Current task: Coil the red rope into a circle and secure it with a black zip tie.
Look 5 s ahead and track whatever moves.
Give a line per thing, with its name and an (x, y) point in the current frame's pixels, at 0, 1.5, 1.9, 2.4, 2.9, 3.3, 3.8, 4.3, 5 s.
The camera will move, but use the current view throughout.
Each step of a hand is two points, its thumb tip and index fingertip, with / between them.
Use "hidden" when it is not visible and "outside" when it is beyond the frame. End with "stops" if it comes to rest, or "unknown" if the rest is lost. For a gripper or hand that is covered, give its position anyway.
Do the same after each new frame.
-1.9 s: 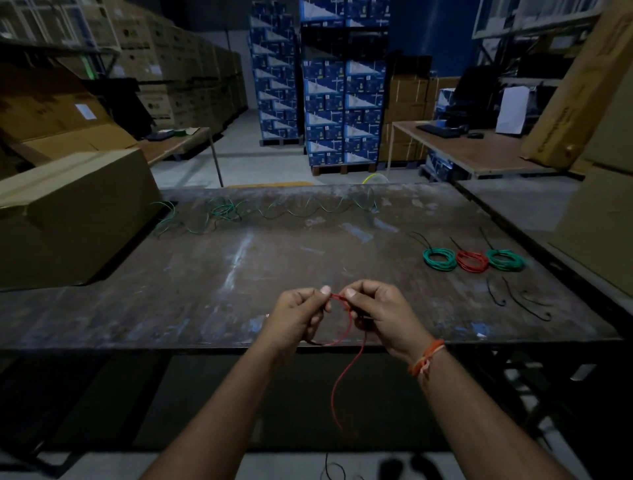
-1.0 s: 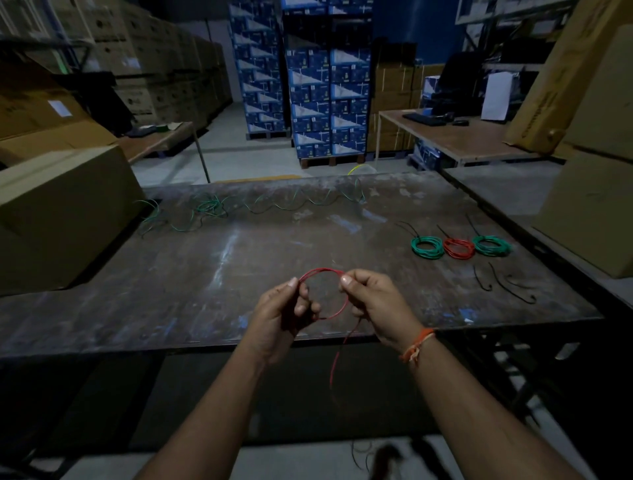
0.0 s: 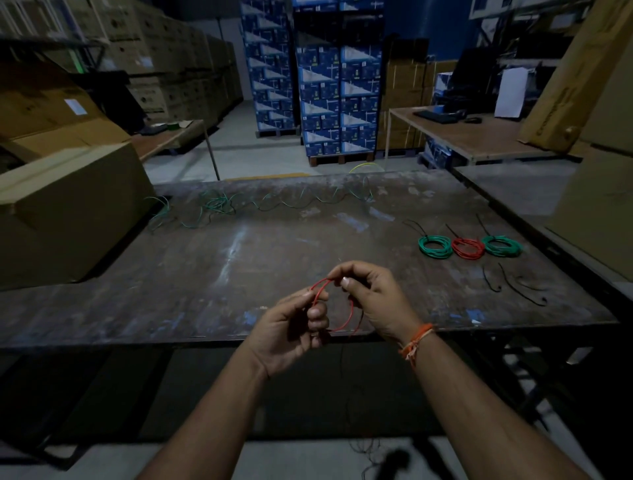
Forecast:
red rope: (332, 306) (295, 286) (276, 276) (304, 293) (354, 325) (352, 330) (270, 279) (259, 251) (249, 241)
left hand: (320, 297)/(330, 298) (272, 272)/(272, 276) (254, 262)/(258, 265) (286, 264)/(301, 274) (334, 296)/(348, 316) (327, 303)/(336, 316) (248, 264)/(244, 274) (232, 236)/(233, 246) (223, 226)/(227, 235)
right hand: (344, 281)/(331, 277) (352, 324)/(352, 322) (371, 329)/(368, 332) (337, 317)/(339, 328) (354, 290)/(354, 293) (350, 291)/(362, 321) (337, 313)/(339, 314) (348, 304)/(339, 308) (344, 286)/(337, 294)

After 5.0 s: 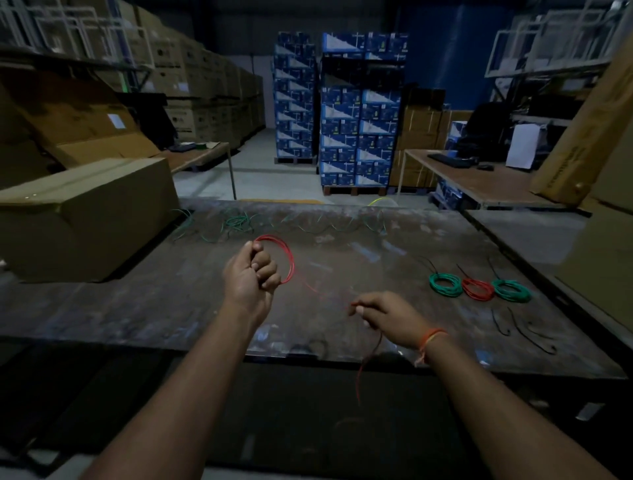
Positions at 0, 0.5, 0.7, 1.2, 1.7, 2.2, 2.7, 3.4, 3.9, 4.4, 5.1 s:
red rope: (276, 259) (308, 297) (318, 309) (316, 332) (294, 349) (282, 338) (278, 267) (290, 236) (332, 262) (332, 271) (395, 309)
left hand: (255, 242)/(259, 251) (296, 276)/(306, 291) (303, 284)/(318, 300) (298, 312)/(301, 321) (276, 322)/(280, 333) (263, 316)/(264, 329) (252, 245)/(256, 257) (267, 213)/(272, 223) (319, 232)/(328, 241) (309, 249)/(324, 249) (388, 282)/(400, 299)
right hand: (359, 311)/(352, 318) (324, 285)/(316, 281) (330, 283)/(332, 282) (327, 301)/(330, 322) (321, 359)/(316, 362) (358, 416)/(358, 423) (360, 249)/(347, 259) (379, 295)/(366, 285) (364, 274)/(360, 270) (423, 321)/(421, 318) (407, 315)/(402, 300)

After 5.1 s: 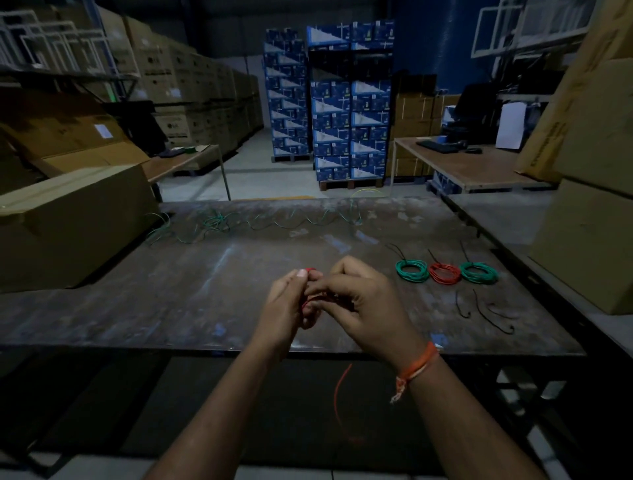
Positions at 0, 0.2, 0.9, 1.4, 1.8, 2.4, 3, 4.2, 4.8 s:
red rope: (311, 295) (319, 311) (290, 316) (248, 350) (246, 366) (325, 334) (328, 325) (279, 307) (285, 310)
left hand: (307, 269)/(322, 285) (312, 275)/(328, 302) (271, 284)/(272, 301) (237, 324)/(242, 333) (239, 337)/(230, 347) (313, 309)/(311, 318) (314, 303)/(313, 310) (272, 289)/(287, 301) (270, 286)/(273, 298)
right hand: (317, 300)/(310, 285) (330, 292)/(325, 276) (312, 293)/(298, 309) (273, 321)/(265, 340) (272, 342)/(265, 356) (338, 309)/(336, 325) (344, 311)/(333, 322) (282, 291)/(273, 286) (303, 295)/(293, 304)

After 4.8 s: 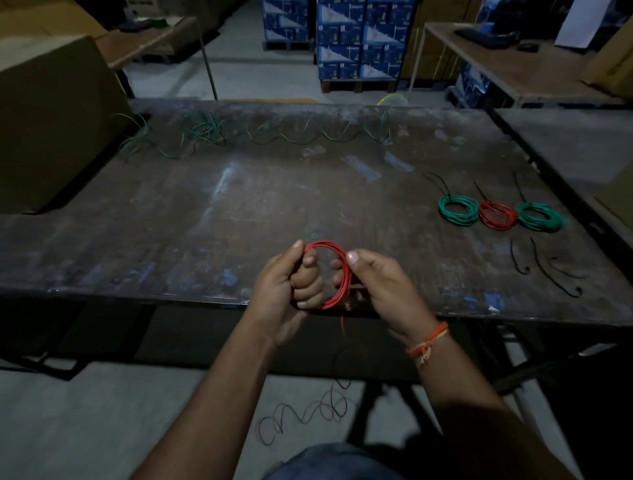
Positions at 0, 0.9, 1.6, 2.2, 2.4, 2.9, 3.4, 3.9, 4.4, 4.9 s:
red rope: (324, 274) (320, 281) (331, 297) (355, 297) (370, 296) (391, 296) (438, 315) (462, 319) (468, 325) (456, 324)
left hand: (303, 242)/(312, 262) (301, 250)/(307, 263) (314, 261)/(319, 281) (343, 268)/(355, 284) (359, 268)/(371, 282) (388, 261)/(393, 285) (421, 275)/(419, 298) (450, 289)/(454, 312) (459, 292)/(463, 320) (449, 293)/(460, 322)
right hand: (348, 254)/(333, 265) (349, 284)/(337, 288) (354, 281)/(349, 270) (377, 286)/(362, 276) (392, 282)/(379, 274) (403, 283)/(391, 278) (453, 299)/(451, 305) (469, 277)/(480, 308) (471, 281)/(486, 313) (463, 279)/(472, 310)

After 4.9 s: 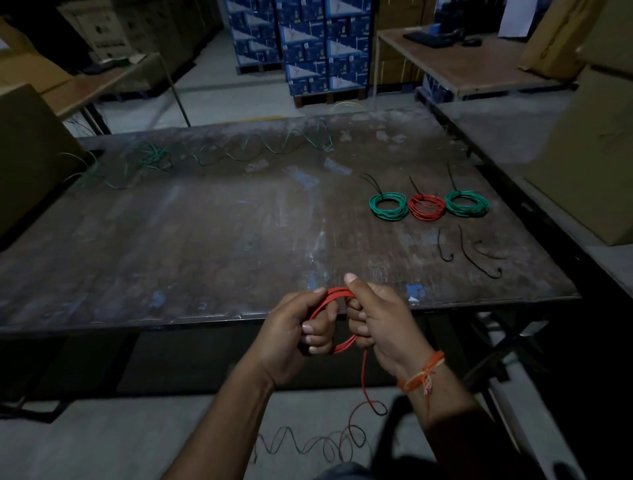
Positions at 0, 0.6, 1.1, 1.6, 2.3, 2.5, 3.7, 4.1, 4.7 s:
red rope: (336, 319) (215, 262) (163, 273) (156, 297) (171, 306) (169, 298) (203, 287) (253, 294) (280, 295)
left hand: (327, 288)/(333, 316) (193, 242)/(186, 251) (163, 244)/(173, 273) (138, 261)/(137, 289) (155, 271)/(149, 293) (149, 267)/(137, 285) (200, 255)/(211, 282) (230, 264)/(234, 287) (259, 266)/(265, 283)
right hand: (346, 273)/(354, 303) (321, 296)/(312, 291) (166, 274)/(157, 262) (163, 262)/(165, 264) (194, 278)/(197, 294) (202, 287)/(202, 312) (224, 268)/(199, 257) (269, 264)/(258, 268) (291, 257)/(304, 281)

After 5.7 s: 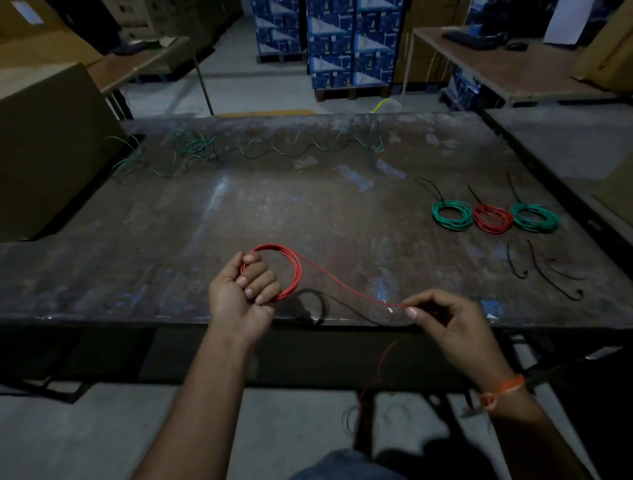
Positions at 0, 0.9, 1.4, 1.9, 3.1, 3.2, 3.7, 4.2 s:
red rope: (274, 272) (326, 289) (337, 294) (346, 298) (378, 305) (385, 311) (421, 329) (390, 329)
left hand: (251, 251)/(252, 261) (315, 258)/(328, 279) (317, 264)/(323, 282) (332, 271)/(338, 287) (361, 271)/(369, 293) (367, 273)/(376, 296) (406, 297)/(428, 318) (378, 302)/(394, 327)
right hand: (406, 313)/(402, 309) (333, 262)/(325, 257) (353, 269)/(337, 267) (368, 275)/(352, 269) (395, 277)/(374, 276) (402, 278)/(384, 283) (436, 297)/(416, 304) (409, 373)/(431, 392)

